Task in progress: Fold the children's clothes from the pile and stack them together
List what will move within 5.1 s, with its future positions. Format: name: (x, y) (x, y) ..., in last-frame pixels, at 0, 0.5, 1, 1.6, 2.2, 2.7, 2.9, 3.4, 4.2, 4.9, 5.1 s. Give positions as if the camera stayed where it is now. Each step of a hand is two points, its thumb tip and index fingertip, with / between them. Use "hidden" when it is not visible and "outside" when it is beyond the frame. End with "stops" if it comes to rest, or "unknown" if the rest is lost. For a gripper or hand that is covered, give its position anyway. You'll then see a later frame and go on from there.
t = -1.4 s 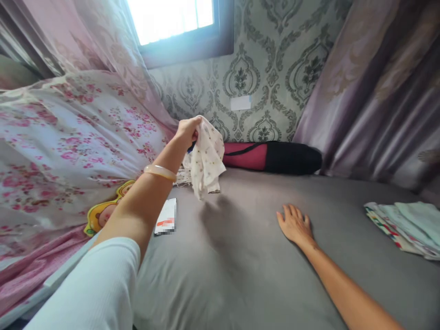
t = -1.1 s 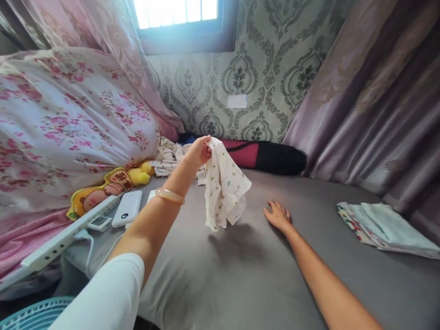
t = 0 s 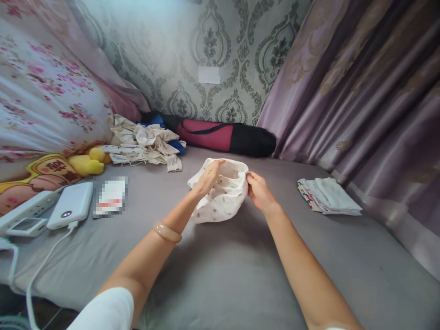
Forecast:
white patterned baby shirt: (221, 192) (233, 201) (239, 203) (245, 206) (242, 206) (251, 206) (258, 205) (250, 197) (244, 145) (246, 164) (250, 165)
left hand: (220, 162)/(227, 161) (235, 192)/(228, 195) (232, 189)/(224, 197) (236, 208)/(231, 213) (216, 178)/(215, 180) (224, 190)/(223, 190) (229, 185)/(226, 186) (224, 167)/(224, 170) (213, 125)/(208, 128) (217, 134)/(213, 134) (219, 135)/(216, 136)
right hand: (242, 173)/(240, 174) (247, 185)/(245, 185) (267, 198)/(264, 194) (265, 196)/(265, 193) (269, 198)/(269, 199) (286, 187)/(287, 186) (296, 183)/(296, 182) (290, 180)/(285, 177) (285, 128)/(279, 132) (284, 130)/(280, 134) (283, 134)/(281, 136)

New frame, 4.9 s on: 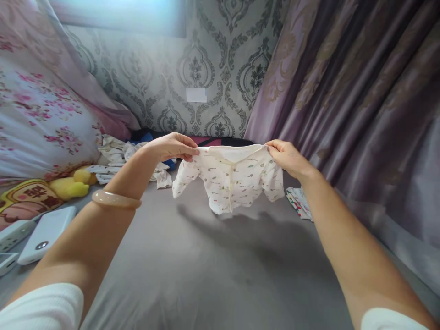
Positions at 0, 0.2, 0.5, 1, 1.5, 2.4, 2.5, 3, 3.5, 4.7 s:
white patterned baby shirt: (230, 179) (234, 180) (231, 180) (230, 185) (228, 158) (234, 160) (236, 167) (228, 171) (239, 174) (222, 222)
left hand: (201, 153)/(198, 152) (203, 153)/(201, 154) (206, 146)/(203, 147) (206, 144)/(204, 141) (212, 144)/(211, 142) (206, 141)/(205, 140) (208, 146)/(206, 143) (210, 141)/(206, 139) (205, 138)/(206, 134) (204, 185)/(205, 185)
right hand: (262, 146)/(260, 149) (261, 150)/(260, 151) (257, 149)/(260, 152) (256, 152)/(257, 152) (254, 152)/(255, 152) (259, 149)/(260, 150) (259, 152)/(262, 153) (263, 138)/(266, 138) (281, 140)/(277, 141) (246, 188)/(245, 188)

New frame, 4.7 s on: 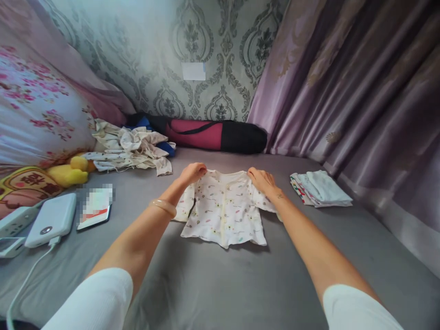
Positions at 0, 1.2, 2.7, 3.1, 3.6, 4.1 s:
white patterned baby shirt: (224, 208) (223, 203) (223, 198) stops
left hand: (205, 171)/(207, 172) (202, 182)/(196, 174) (194, 192)/(189, 199) (242, 218)/(238, 216) (238, 214)/(240, 215) (237, 206)/(237, 211)
right hand: (249, 174)/(248, 174) (224, 176)/(220, 174) (254, 174)/(251, 173) (272, 198)/(273, 202) (277, 187)/(275, 185) (250, 223)/(253, 217)

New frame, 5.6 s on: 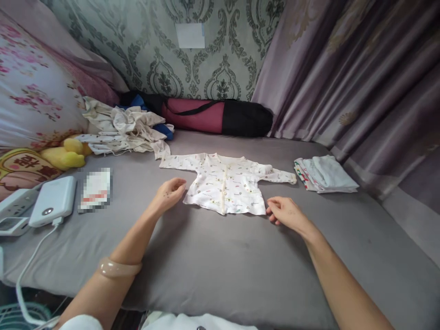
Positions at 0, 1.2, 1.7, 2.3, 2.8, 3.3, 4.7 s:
left hand: (186, 188)/(188, 186) (250, 164)/(257, 163) (251, 161)/(253, 160) (255, 163)/(252, 164) (259, 168)/(256, 164) (263, 173)/(258, 163) (227, 156)/(229, 159)
right hand: (268, 205)/(264, 206) (293, 177)/(296, 179) (294, 171)/(293, 170) (298, 173)/(297, 172) (298, 171)/(300, 166) (307, 169)/(307, 168) (288, 150)/(289, 150)

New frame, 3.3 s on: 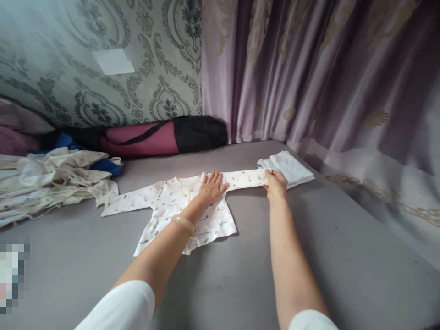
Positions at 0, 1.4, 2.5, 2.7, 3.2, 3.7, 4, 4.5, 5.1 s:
left hand: (227, 185)/(222, 175) (181, 180)/(185, 182) unknown
right hand: (265, 170)/(265, 169) (239, 159)/(240, 158) (221, 177)/(216, 174) (213, 184)/(211, 177) (209, 187)/(213, 177) (219, 171)/(212, 170) (214, 173)/(212, 175) (216, 170)/(211, 167) (196, 189)/(199, 179)

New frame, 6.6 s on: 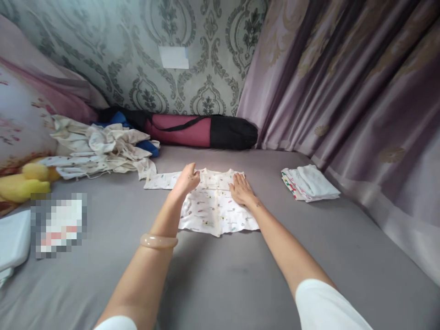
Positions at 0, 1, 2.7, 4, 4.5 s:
right hand: (232, 184)/(235, 176) (202, 188)/(206, 178) (202, 182)/(206, 172) (182, 180)/(189, 172) (184, 177)/(189, 170)

